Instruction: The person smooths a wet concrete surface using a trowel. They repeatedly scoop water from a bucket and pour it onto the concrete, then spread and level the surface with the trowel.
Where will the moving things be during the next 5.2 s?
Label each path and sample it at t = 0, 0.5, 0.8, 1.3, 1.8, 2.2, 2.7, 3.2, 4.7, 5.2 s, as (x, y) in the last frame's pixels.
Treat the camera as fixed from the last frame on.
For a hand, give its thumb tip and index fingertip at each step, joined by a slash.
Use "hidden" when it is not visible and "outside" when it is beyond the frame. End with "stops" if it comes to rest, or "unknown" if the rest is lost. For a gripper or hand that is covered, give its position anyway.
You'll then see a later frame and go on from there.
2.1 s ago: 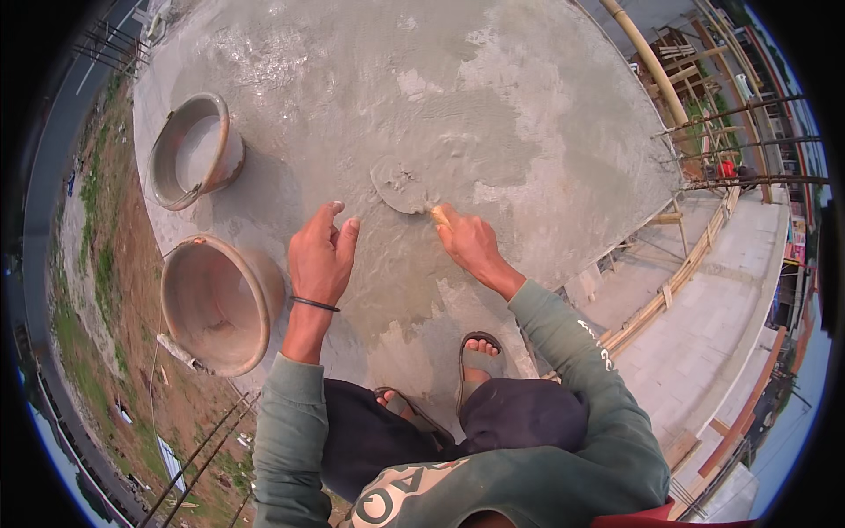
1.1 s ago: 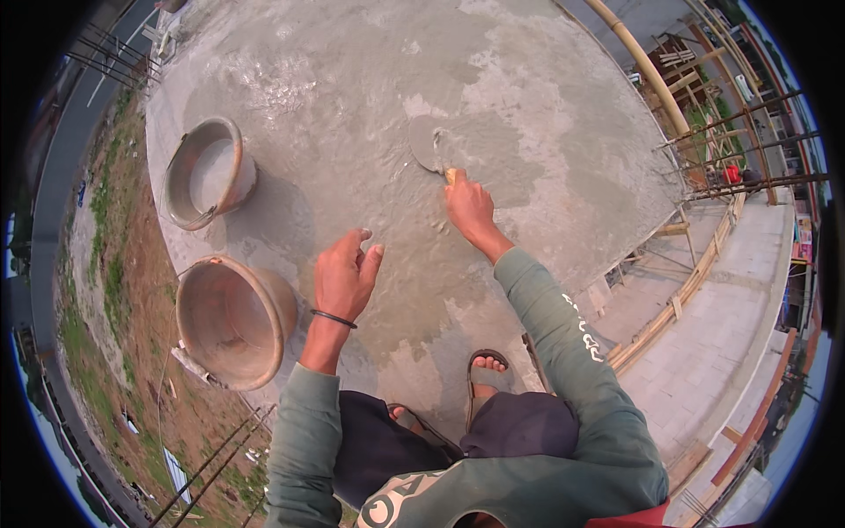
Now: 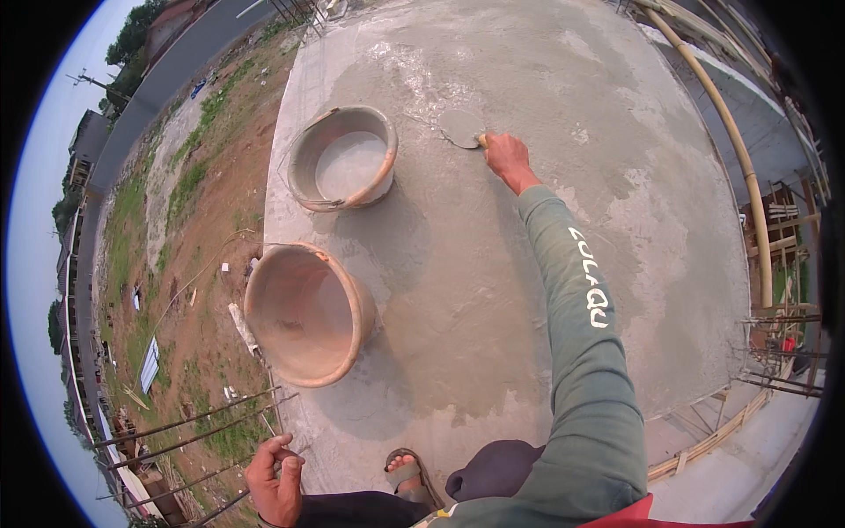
round-bladed trowel with wooden handle: (465, 132) (450, 104) (428, 144) (447, 190) (477, 274) (440, 381) (518, 357) (542, 379) (615, 332) (670, 365)
left hand: (305, 453)/(295, 435) (286, 499)/(275, 477) (292, 484)/(285, 462) (324, 482)/(320, 462) (377, 490)/(376, 460) (382, 502)/(384, 475) (366, 504)/(371, 477) (365, 505)/(370, 475) (359, 493)/(367, 463) (363, 492)/(372, 464)
right hand: (488, 145)/(491, 147) (469, 111)/(470, 107) (471, 146)/(463, 138) (499, 193)/(487, 178) (530, 287)/(521, 271) (483, 408)/(484, 386) (523, 413)/(540, 392) (544, 430)/(560, 411) (608, 376)/(618, 371) (648, 390)/(653, 390)

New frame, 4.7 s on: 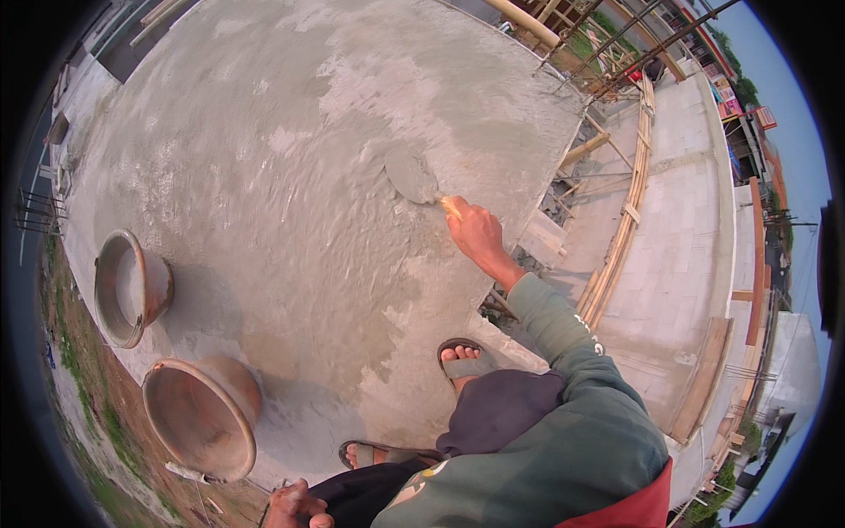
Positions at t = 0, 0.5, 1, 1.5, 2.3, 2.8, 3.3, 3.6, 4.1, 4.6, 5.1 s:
round-bladed trowel with wooden handle: (419, 183) (502, 155) (411, 206) (444, 96) (448, 73) (498, 76) (473, 89) (490, 148) (512, 163) (506, 142) (444, 156)
left hand: (320, 515)/(299, 484) (324, 512)/(304, 482) (321, 493)/(305, 466) (298, 454)/(283, 431) (294, 424)/(279, 413) (294, 414)/(282, 401) (297, 412)/(286, 396) (302, 415)/(289, 396) (303, 436)/(286, 406) (304, 462)/(283, 420) (300, 467)/(282, 431)
right hand: (454, 218)/(460, 205) (507, 190)/(514, 186) (468, 216)/(461, 199) (481, 106)/(481, 100) (472, 89)/(478, 91) (510, 93)/(515, 93) (501, 111)/(504, 110) (511, 184)/(514, 175) (529, 198)/(536, 193) (511, 178)/(520, 171) (477, 185)/(481, 170)

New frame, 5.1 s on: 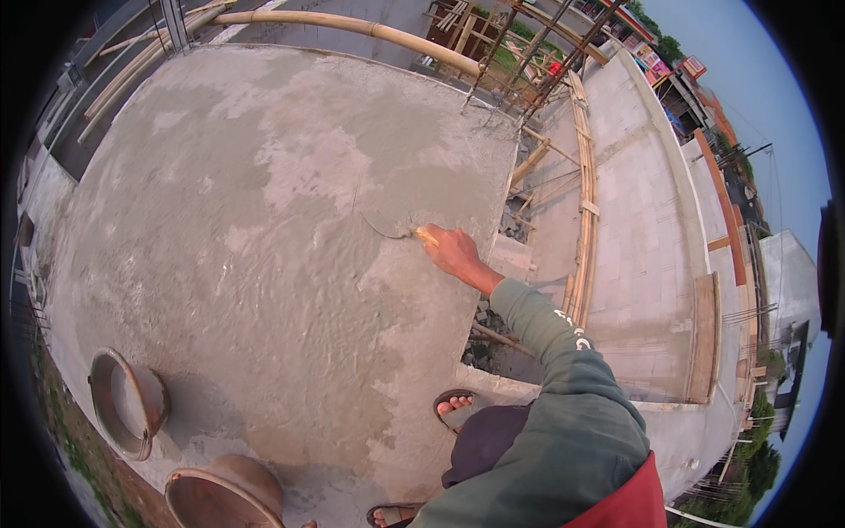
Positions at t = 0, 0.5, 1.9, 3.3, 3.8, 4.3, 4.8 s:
round-bladed trowel with wooden handle: (392, 222) (446, 213) (290, 302) (405, 278) (345, 346) (352, 277) (366, 274)
left hand: outside/(309, 516) outside outside outside outside outside outside
right hand: (430, 242)/(431, 226) (464, 244)/(471, 235) (346, 289)/(326, 276) (441, 322)/(435, 296) (404, 342)/(391, 323) (404, 287)/(397, 269) (424, 281)/(419, 260)

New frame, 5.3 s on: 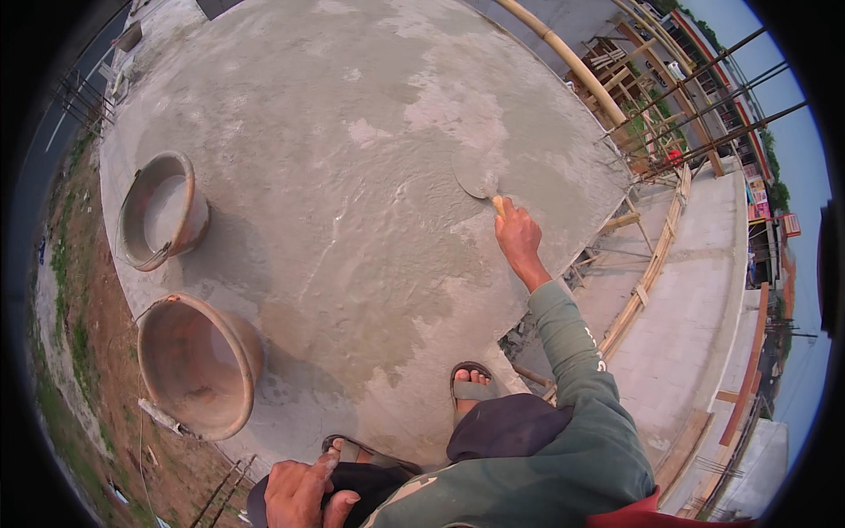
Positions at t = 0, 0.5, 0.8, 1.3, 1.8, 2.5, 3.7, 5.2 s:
round-bladed trowel with wooden handle: (479, 182) (447, 148) (374, 175) (340, 247) (377, 279) (332, 303) (355, 308) (362, 336)
orange bucket with wrapped handle grip: (201, 367) (201, 367) (201, 367) (201, 367) (199, 363) (265, 477) (334, 455) (319, 407)
left hand: (351, 489)/(336, 457) (350, 488)/(334, 454) (369, 489)/(335, 455) (142, 404)/(138, 403) (105, 376)/(120, 386) unknown
right hand: (492, 223)/(500, 201) (464, 179)/(466, 156) (430, 198)/(419, 177) (411, 255)/(395, 237) (440, 293)/(426, 269) (391, 295)/(373, 277) (412, 288)/(396, 274) (414, 323)/(399, 309)

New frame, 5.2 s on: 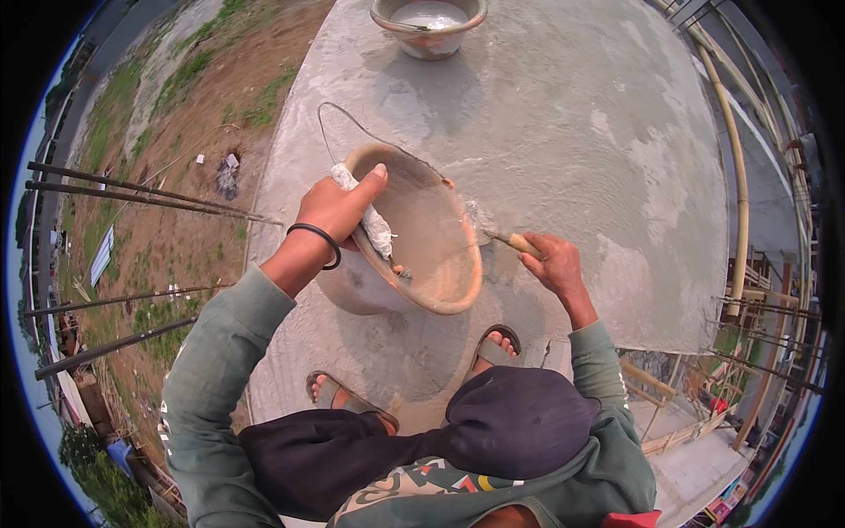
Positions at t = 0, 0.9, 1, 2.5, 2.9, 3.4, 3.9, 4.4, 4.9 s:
round-bladed trowel with wooden handle: (481, 228) (479, 190) (491, 181) (404, 201) (381, 186) (417, 208) (410, 82) (381, 103) (343, 123)
orange bucket with wrapped handle grip: (399, 235) (308, 334) (308, 335) (310, 352) stops
left hand: (383, 171)/(369, 199) (247, 368)/(249, 353) (248, 370)/(250, 356) (280, 454)/(256, 430) (286, 451)/(258, 421) (280, 443)/(260, 412) (283, 444)/(260, 411) (289, 448)/(265, 414) (292, 448)/(271, 413)
right hand: (524, 259)/(526, 239) (511, 245)/(517, 224) (514, 240)/(521, 220) (459, 217)/(454, 201) (432, 197)/(430, 183) (474, 184)/(463, 172) (438, 116)/(444, 104) (404, 131)/(409, 118) (377, 149)/(377, 133)

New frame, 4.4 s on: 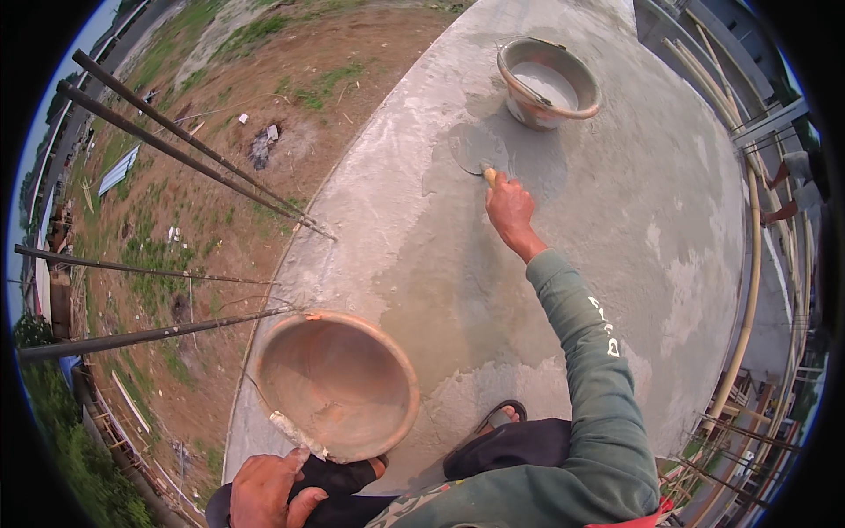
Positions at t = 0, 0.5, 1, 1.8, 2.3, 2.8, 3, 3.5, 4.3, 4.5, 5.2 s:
round-bladed trowel with wooden handle: (475, 154) (432, 160) (469, 156) (540, 206) (572, 237) (564, 259) (530, 278) (531, 312) (599, 478) (531, 510) (455, 494)
gray cement-coated bucket with wire handle: (547, 83) (547, 83) (547, 83) (547, 83) (547, 83) (551, 85) (548, 96) (523, 203) (466, 496) (435, 503) (447, 502)
left hand: (318, 490)/(299, 454) (322, 492)/(309, 456) (321, 488)/(308, 454) (384, 222)/(375, 213) (503, 55)/(476, 59) (547, 36)/(543, 49) (541, 36)/(535, 52) (510, 96)/(500, 123) outside outside outside
right hand: (487, 191)/(497, 181) (456, 199)/(462, 184) (499, 190)/(505, 178) (561, 251)/(568, 235) (576, 292)/(588, 274) (570, 309)/(583, 290) (550, 330)/(560, 308) (542, 365)/(555, 346) outside outside outside

